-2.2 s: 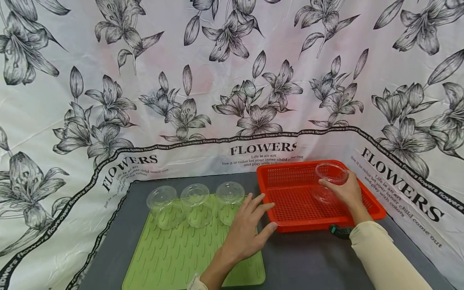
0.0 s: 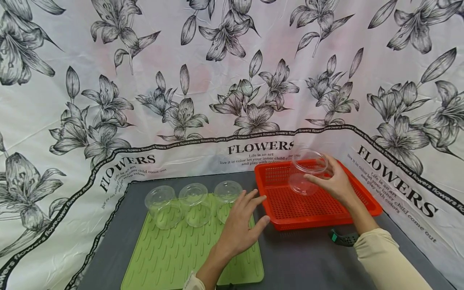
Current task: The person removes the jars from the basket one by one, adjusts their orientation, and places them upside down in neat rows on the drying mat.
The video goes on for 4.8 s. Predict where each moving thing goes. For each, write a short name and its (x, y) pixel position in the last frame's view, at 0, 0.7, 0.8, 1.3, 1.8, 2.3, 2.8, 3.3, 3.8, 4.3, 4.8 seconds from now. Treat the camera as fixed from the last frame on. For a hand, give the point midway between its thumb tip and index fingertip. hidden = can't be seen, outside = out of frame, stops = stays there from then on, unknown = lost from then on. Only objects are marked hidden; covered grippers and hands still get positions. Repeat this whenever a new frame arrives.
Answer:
clear plastic jar: (307, 172) (300, 173) (299, 173) (289, 175) (277, 183) (270, 196) (264, 206) (263, 212) (260, 213) (252, 207) (245, 196)
left hand: (270, 206) (268, 204) (268, 204) (262, 199) (257, 194) (256, 193) (257, 197) (259, 203) (256, 202) (247, 200) (234, 195)
right hand: (317, 163) (308, 163) (307, 163) (297, 166) (285, 172) (276, 183) (270, 193) (266, 199) (263, 200) (266, 186) (265, 185)

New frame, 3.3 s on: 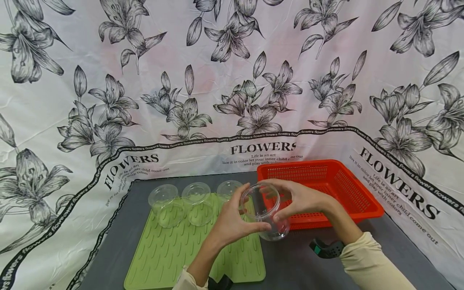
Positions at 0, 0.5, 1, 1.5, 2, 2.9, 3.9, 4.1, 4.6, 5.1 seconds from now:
clear plastic jar: (266, 211) (264, 212) (255, 206) (248, 195) (243, 192) (247, 192) (243, 195) (243, 197) (243, 198) (239, 201)
left hand: (262, 202) (259, 201) (250, 199) (238, 194) (232, 192) (235, 195) (233, 207) (231, 209) (216, 219) (195, 230)
right hand: (269, 198) (267, 199) (270, 186) (268, 185) (261, 187) (260, 190) (261, 185) (260, 185) (260, 184) (255, 188)

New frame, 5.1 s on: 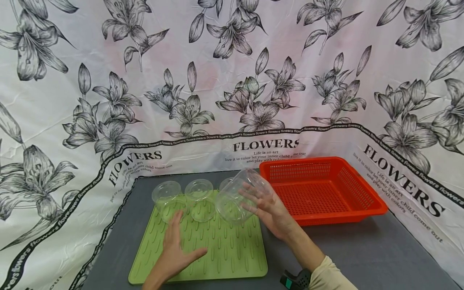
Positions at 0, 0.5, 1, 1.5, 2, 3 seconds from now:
clear plastic jar: (241, 197) (235, 209) (235, 215) (233, 222) (236, 230) (235, 233)
left hand: (198, 226) (177, 235) (176, 250) (176, 255) unknown
right hand: (257, 185) (246, 200) (244, 206) (240, 214) (242, 220) (242, 224)

